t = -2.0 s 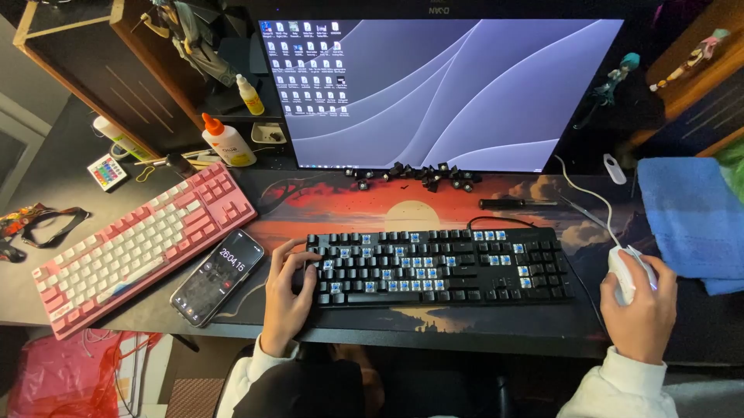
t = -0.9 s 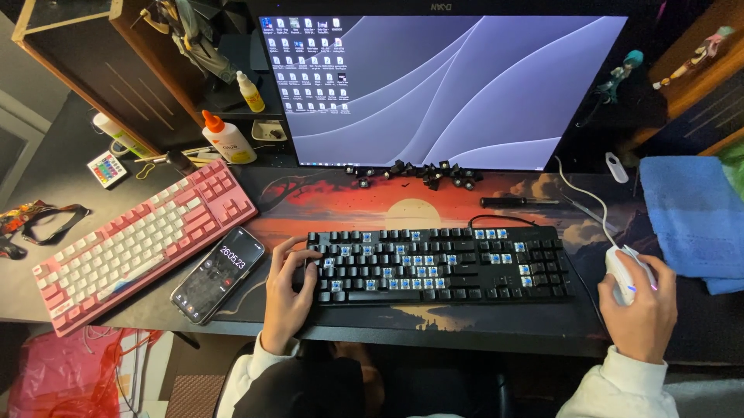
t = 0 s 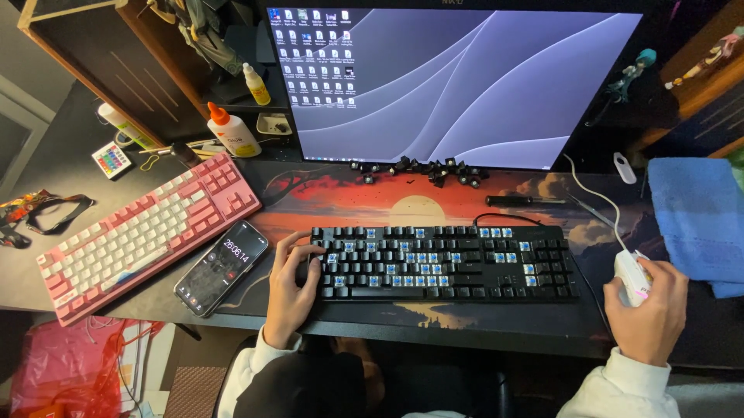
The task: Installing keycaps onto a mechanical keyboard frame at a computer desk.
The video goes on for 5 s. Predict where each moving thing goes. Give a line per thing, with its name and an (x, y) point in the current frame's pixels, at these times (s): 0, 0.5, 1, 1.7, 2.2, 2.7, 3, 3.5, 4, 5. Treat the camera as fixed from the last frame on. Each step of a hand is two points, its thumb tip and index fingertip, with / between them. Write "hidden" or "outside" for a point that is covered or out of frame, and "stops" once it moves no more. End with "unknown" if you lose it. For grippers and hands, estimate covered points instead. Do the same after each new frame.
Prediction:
black keycap: (369, 179) (369, 179) (369, 179) (369, 179) (369, 179) (369, 179) (366, 180) (374, 192) (397, 214) (349, 246)
right hand: (623, 281)/(643, 261) (622, 281)/(634, 256) (622, 281)/(639, 259) (623, 282)/(628, 258) (621, 277)/(625, 255) (530, 249)/(523, 229) (369, 204)/(370, 184) (381, 197)/(365, 185) (395, 226)/(388, 206) (348, 255)/(350, 252)

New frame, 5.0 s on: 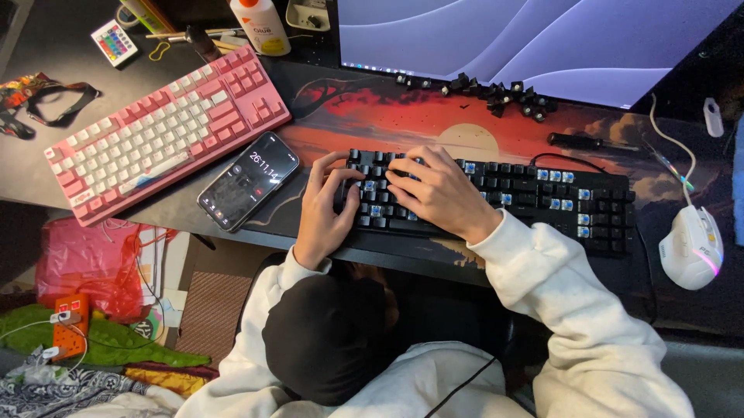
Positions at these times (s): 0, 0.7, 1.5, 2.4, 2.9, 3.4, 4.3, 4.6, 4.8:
black keycap: hidden (412, 88) (418, 146) (548, 171) (543, 169) hidden hidden hidden hidden
right hand: (389, 184)/(391, 181) (401, 97)/(410, 78) (409, 160)/(419, 147) (551, 180)/(551, 171) (548, 180)/(551, 170) (479, 125)/(472, 96) (438, 149)/(433, 107) (439, 130)/(430, 119) (437, 131)/(440, 123)

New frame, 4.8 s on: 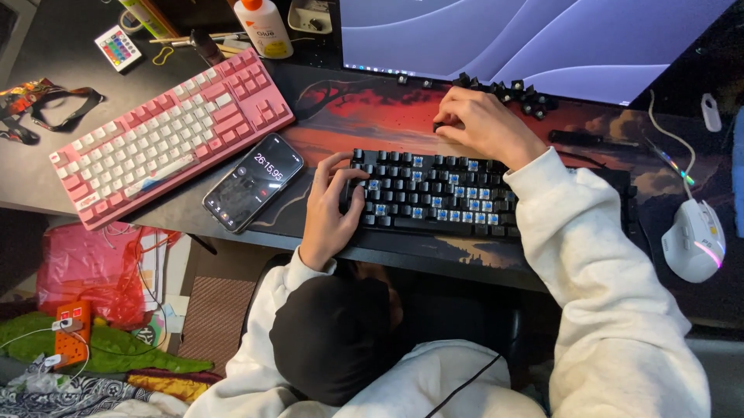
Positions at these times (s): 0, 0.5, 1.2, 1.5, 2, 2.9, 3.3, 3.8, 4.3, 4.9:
black keycap: (438, 127) (418, 204) (418, 211) stops
black keycap: (427, 84) (427, 84) (427, 84) (427, 84) (427, 80) (453, 171) (455, 205) (456, 215) stops
right hand: (440, 130)/(442, 123) (419, 208)/(416, 199) (414, 232)/(423, 217) (420, 128)/(425, 120) (416, 87)/(407, 73) (466, 175)/(447, 164) (459, 212)/(450, 199) (459, 220)/(456, 215) (457, 226)/(461, 222) (419, 102)/(415, 82)

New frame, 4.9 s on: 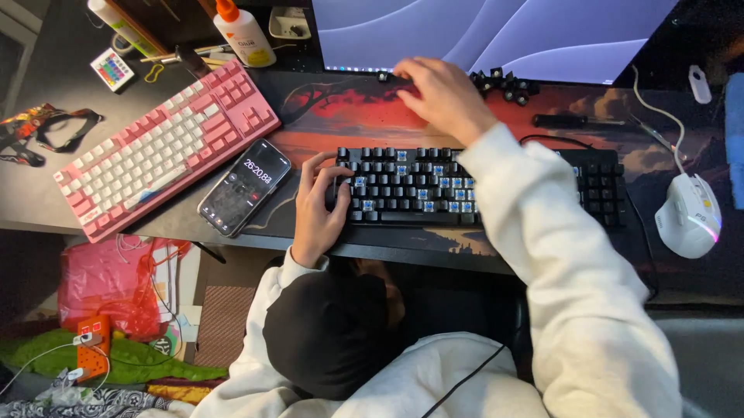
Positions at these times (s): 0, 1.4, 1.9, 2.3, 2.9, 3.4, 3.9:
black keycap: (382, 77) (530, 201) (528, 202) (524, 205) stops
left hand: (344, 183)/(351, 175) (440, 212)/(443, 198) (426, 218)/(459, 193) (437, 215)/(434, 196) (431, 210)/(428, 204) (426, 221)/(428, 202) (414, 216)/(421, 203)
right hand: (399, 96)/(395, 77) (535, 208)/(523, 190) (533, 209)/(520, 193) (527, 213)/(516, 196) (525, 214)/(513, 198) (521, 214)/(512, 196) (517, 215)/(519, 195)

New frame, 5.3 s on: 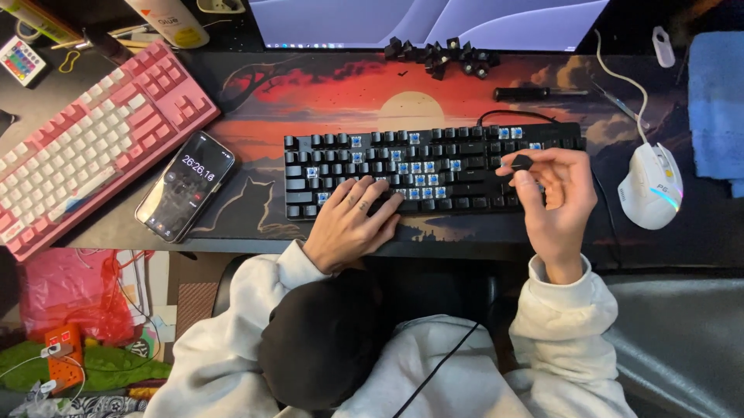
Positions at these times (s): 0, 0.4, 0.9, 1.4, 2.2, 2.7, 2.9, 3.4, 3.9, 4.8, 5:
black keycap: (521, 164) (497, 171) (477, 177) (444, 188) (376, 138) (355, 138) stops
black keycap: hidden hidden hidden hidden hidden hidden hidden (391, 59) (393, 133) (452, 151) (449, 164)
left hand: (398, 213)/(396, 198) (394, 213)/(398, 198) (340, 211)/(356, 194) (324, 222)/(339, 230) (332, 208)/(339, 219) (331, 209)/(342, 217) (316, 209)/(326, 221) (283, 212)/(297, 217) (286, 206)/(305, 218) stops
right hand: (519, 169)/(532, 160) (492, 179)/(505, 163) (482, 185)/(500, 156) (448, 194)/(456, 165) (393, 142)/(387, 130) (366, 141)/(367, 138) (355, 135)/(363, 135) (391, 64)/(392, 52) (406, 131)/(388, 124) (458, 156)/(462, 144) (458, 171)/(458, 156)

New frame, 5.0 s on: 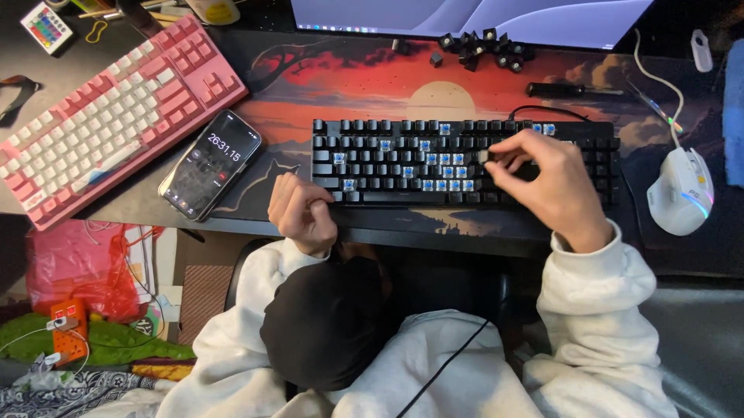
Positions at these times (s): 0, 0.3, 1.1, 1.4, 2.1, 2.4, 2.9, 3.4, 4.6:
black keycap: (484, 157) (471, 171) (466, 172) stops
black keycap: (436, 59) (436, 59) (436, 59) (436, 59) (428, 115) (408, 135) (384, 141) stops
black keycap: (400, 46) (400, 46) (400, 46) (400, 46) (400, 46) (400, 46) (400, 46) (400, 46) (403, 65)
left hand: (317, 189)/(332, 204) (317, 191)/(333, 204) (317, 190)/(334, 204) (318, 189)/(335, 205) (313, 190)/(331, 202) (319, 188)/(334, 207) (317, 187)/(334, 204) (318, 187)/(334, 202) (336, 185)/(346, 199)
right hand: (488, 166)/(490, 150) (474, 173)/(477, 165) (467, 178)/(472, 175) (453, 127)/(454, 122) (430, 135)/(425, 90) (412, 151)/(407, 128) (381, 147)/(388, 143) (381, 153)/(391, 154) (404, 80)/(397, 39)

